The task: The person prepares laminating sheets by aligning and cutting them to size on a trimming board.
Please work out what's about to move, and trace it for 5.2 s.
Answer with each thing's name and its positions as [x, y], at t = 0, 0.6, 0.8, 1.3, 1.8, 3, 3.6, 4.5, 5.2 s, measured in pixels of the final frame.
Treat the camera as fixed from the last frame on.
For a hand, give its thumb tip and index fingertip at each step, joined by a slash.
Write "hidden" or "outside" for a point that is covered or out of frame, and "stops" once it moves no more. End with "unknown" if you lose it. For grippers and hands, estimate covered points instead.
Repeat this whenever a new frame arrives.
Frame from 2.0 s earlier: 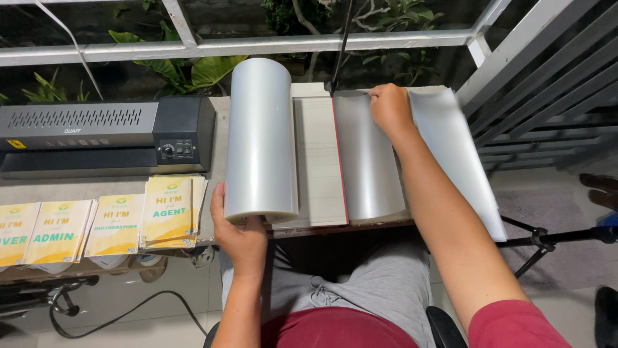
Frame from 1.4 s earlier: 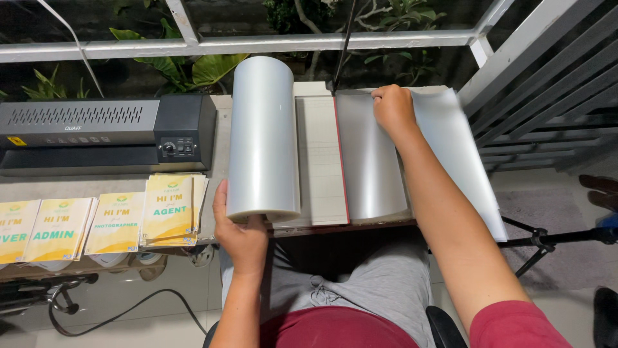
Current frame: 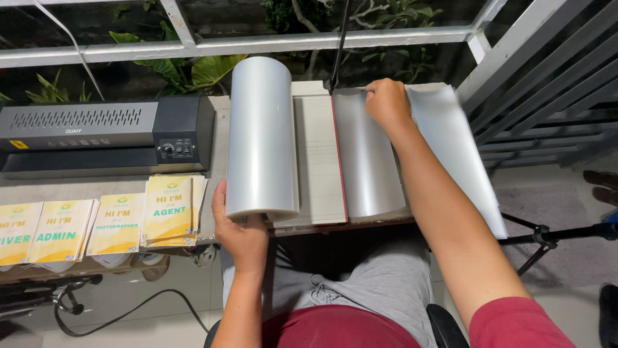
right hand: [373, 97]/[366, 91] [373, 104]/[377, 87] [374, 114]/[387, 92] [381, 119]/[381, 110] [392, 172]/[403, 153] [396, 185]/[397, 174] [399, 178]/[399, 163] stops

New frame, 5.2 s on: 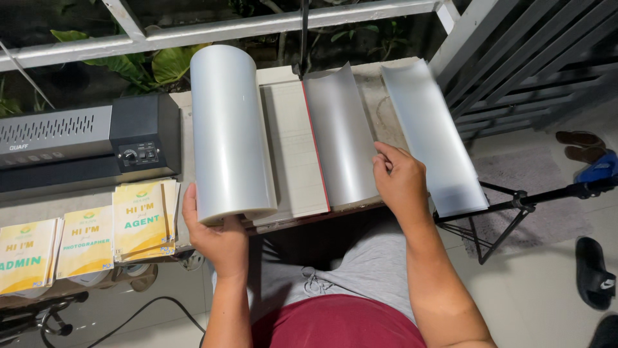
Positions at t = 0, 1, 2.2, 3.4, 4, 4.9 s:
roll of laminating film: [233, 133] [233, 134] [234, 135] [213, 138] [194, 138] [195, 137]
clear laminating sheet: [343, 137] [344, 139] [371, 135] stops
left hand: [223, 199]/[187, 186] [219, 200]/[185, 186] [224, 199]/[190, 184] [220, 223]/[184, 174] [190, 211]/[151, 183] [186, 214]/[153, 185]
right hand: [378, 159]/[377, 145] [367, 165]/[377, 143] [401, 153]/[404, 140] [296, 177]/[288, 169] [294, 178]/[286, 169] [246, 130]/[245, 108]

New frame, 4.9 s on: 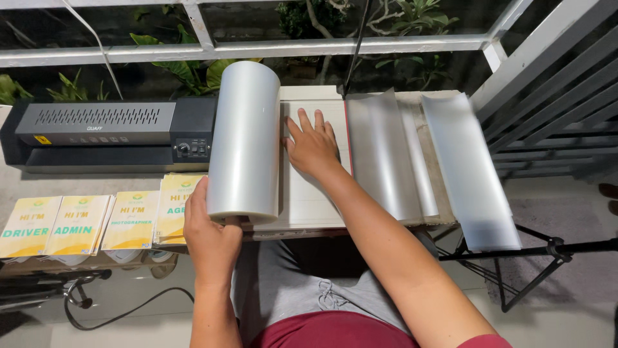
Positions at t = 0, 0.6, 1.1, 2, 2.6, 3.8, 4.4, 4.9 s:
black trimmer blade arm: [360, 36] [360, 36] [360, 36] outside outside [374, 180] [368, 185] [368, 187]
left hand: [228, 210]/[205, 179] [226, 212]/[203, 178] [312, 214]/[316, 189] [344, 131]/[336, 119] [344, 124]/[335, 107] [339, 124]/[335, 106] stops
right hand: [289, 141]/[290, 121] [287, 137]/[288, 119] [298, 120]/[300, 107] outside outside [396, 259]/[374, 243] [382, 274]/[371, 261] [381, 278]/[370, 265]

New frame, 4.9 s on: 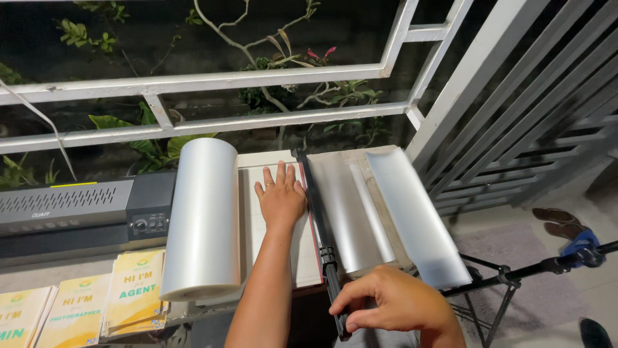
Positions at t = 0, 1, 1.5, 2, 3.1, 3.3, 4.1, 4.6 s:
clear laminating sheet: [342, 213] [342, 213] [342, 213] [342, 213] [345, 219] [366, 214] [416, 214] [416, 214]
left hand: [295, 183]/[290, 166] [300, 182]/[289, 167] [304, 204]/[299, 186] [306, 216]/[304, 196] [310, 220]/[303, 197] [318, 229]/[309, 205] [308, 265]/[309, 249] [307, 276]/[307, 259]
right hand: [345, 328]/[334, 317] [341, 339]/[332, 323] [341, 336]/[332, 321] [342, 336]/[334, 327] [362, 252]/[367, 228] [409, 236]/[405, 219] [334, 308]/[334, 273] [335, 308]/[320, 284]

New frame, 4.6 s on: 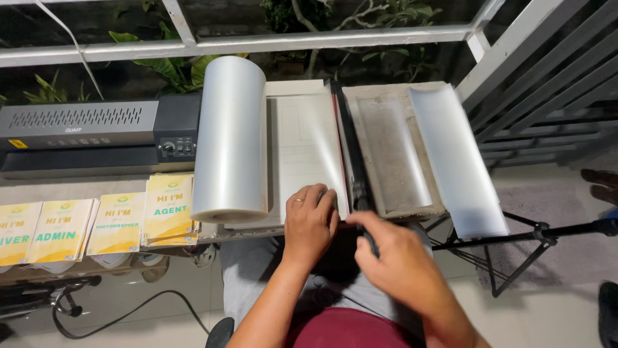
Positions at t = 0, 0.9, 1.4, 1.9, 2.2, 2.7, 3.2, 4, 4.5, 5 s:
roll of laminating film: [233, 139] [233, 139] [233, 139] [233, 139] [233, 137] [235, 138] [238, 145] [258, 136] [272, 135] [262, 134]
black trimmer blade arm: [356, 169] [347, 37] stops
left hand: [331, 212]/[332, 195] [330, 207]/[330, 200] [331, 204]/[330, 197] [314, 220]/[315, 205] [227, 227]/[218, 178] [220, 195]/[196, 163] [225, 202]/[193, 180] [254, 193]/[215, 175] [263, 192]/[232, 170] [252, 193]/[231, 163]
right hand: [359, 243]/[346, 220] [489, 274]/[510, 261] unknown

